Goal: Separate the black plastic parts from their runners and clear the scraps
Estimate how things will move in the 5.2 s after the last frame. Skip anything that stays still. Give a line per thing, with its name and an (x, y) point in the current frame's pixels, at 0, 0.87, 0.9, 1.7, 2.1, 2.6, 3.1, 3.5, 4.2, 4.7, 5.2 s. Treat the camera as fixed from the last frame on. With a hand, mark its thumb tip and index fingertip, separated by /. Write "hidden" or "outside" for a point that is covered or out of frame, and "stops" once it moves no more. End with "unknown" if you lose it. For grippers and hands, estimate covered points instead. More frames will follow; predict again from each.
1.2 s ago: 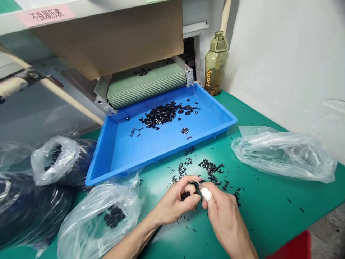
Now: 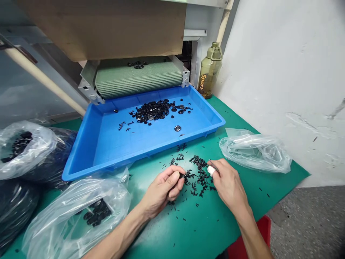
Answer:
white-handled trimming knife: (216, 170) (211, 185) (215, 183) (204, 181) (197, 190) (204, 203) (197, 218) (183, 217) (212, 231) (186, 212) (227, 189)
handful of round black plastic parts: (180, 177) hidden hidden hidden (91, 224) (90, 211) (88, 221) stops
left hand: (180, 172)/(184, 175) (185, 176)/(186, 182) (183, 174)/(185, 180) (160, 191)/(168, 199) (70, 225)/(89, 226) (88, 213)/(96, 207) (171, 221)/(179, 208) (171, 213)/(174, 203) (175, 217)/(178, 205) (170, 206)/(175, 204) (169, 196)/(173, 200)
right hand: (215, 171)/(206, 164) (207, 182)/(199, 179) (211, 181)/(202, 176) (195, 179)/(198, 181) (190, 188)/(186, 181) (198, 201)/(188, 190) (188, 216)/(179, 211) (191, 218)/(176, 209) (185, 220)/(177, 208) (182, 211)/(175, 222) (207, 169)/(203, 166)

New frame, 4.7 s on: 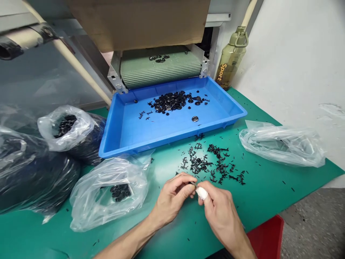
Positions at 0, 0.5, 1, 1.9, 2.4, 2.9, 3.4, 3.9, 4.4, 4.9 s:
white-handled trimming knife: (208, 194) (246, 177) (209, 193) (231, 201) (233, 209) (206, 185) (239, 170) (216, 169) (231, 199) (230, 202)
left hand: (193, 186)/(197, 185) (191, 177)/(194, 182) (195, 181)/(200, 179) (193, 183)/(199, 182) (198, 188)/(199, 184) (191, 182)/(196, 178) (187, 175)/(190, 180) (189, 175)/(194, 174) (189, 177)/(192, 178) (189, 179)/(194, 178)
right hand: (204, 192)/(197, 201) (225, 158)/(221, 155) (208, 190)/(191, 182) (210, 193)/(199, 187) (208, 196)/(198, 187) (204, 187)/(204, 199) (219, 153)/(212, 149) (213, 170)/(204, 169) (213, 191)/(199, 178) (206, 190)/(197, 185)

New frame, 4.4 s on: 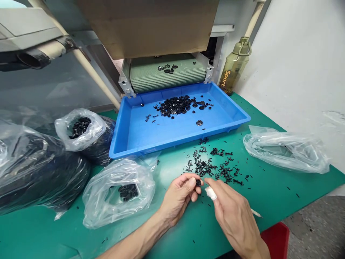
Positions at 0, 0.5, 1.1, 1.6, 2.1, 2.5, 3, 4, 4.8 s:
white-handled trimming knife: (237, 201) (236, 205) (229, 206) (232, 207) (232, 208) (212, 192) (237, 180) (213, 181) (225, 194)
handful of round black plastic parts: (198, 183) (198, 183) (194, 183) (194, 184) (194, 185) (194, 185) (189, 180) (195, 178) (196, 180)
left hand: (196, 179)/(199, 180) (196, 180)/(201, 180) (200, 183)/(200, 181) (201, 184)/(202, 183) (202, 185)/(203, 184) (199, 186)/(202, 185) (191, 174)/(193, 175) (194, 176)/(198, 178) (195, 176)/(195, 180)
right hand: (219, 193)/(205, 180) (213, 191)/(203, 186) (208, 191)/(201, 182) (211, 193)/(203, 184) (210, 195)/(203, 186) (211, 193)/(206, 200) (210, 163)/(205, 164) (207, 181)/(199, 179) (216, 187)/(200, 171)

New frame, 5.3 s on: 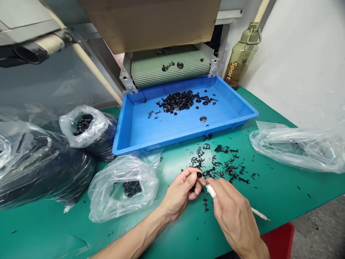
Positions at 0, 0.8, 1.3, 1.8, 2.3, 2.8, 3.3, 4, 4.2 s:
white-handled trimming knife: (240, 202) (227, 207) (225, 209) (260, 203) (293, 199) (271, 172) (247, 167) (241, 143) (232, 150)
handful of round black plastic parts: (196, 180) (196, 178) (188, 178) (197, 175) (186, 183) (117, 202) (120, 187) (126, 195) (126, 195)
left hand: (197, 173)/(201, 175) (196, 175)/(202, 174) (195, 177)/(197, 172) (198, 176)/(200, 170) (193, 175)/(192, 171) (118, 199)/(122, 201) (119, 178)/(122, 173) (176, 184)/(188, 178) (181, 156)/(189, 149)
right hand: (217, 191)/(205, 184) (211, 188)/(202, 190) (207, 188)/(197, 183) (224, 187)/(210, 179) (269, 174)/(262, 170) (248, 151)/(250, 149) (223, 157)/(217, 152) (216, 138)/(219, 133) (208, 144)/(209, 138)

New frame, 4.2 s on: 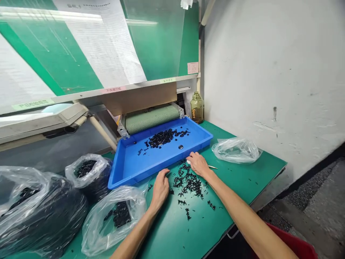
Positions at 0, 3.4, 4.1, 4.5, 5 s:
pile of black runner scraps: (189, 183) (202, 187) outside outside outside
left hand: (166, 177)/(172, 171) (201, 172)/(199, 169) (249, 239)/(253, 230) (228, 255)/(221, 219) (221, 244)/(228, 222)
right hand: (187, 165)/(187, 160) outside outside outside outside

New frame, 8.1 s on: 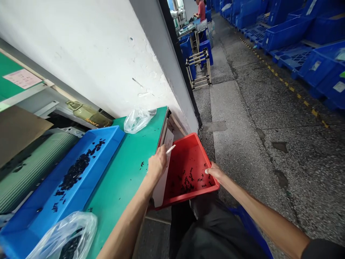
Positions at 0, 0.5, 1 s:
white-handled trimming knife: (163, 156) (141, 164) (137, 177)
left hand: (162, 152)/(164, 148) (142, 159)/(148, 151) (139, 171)/(145, 163)

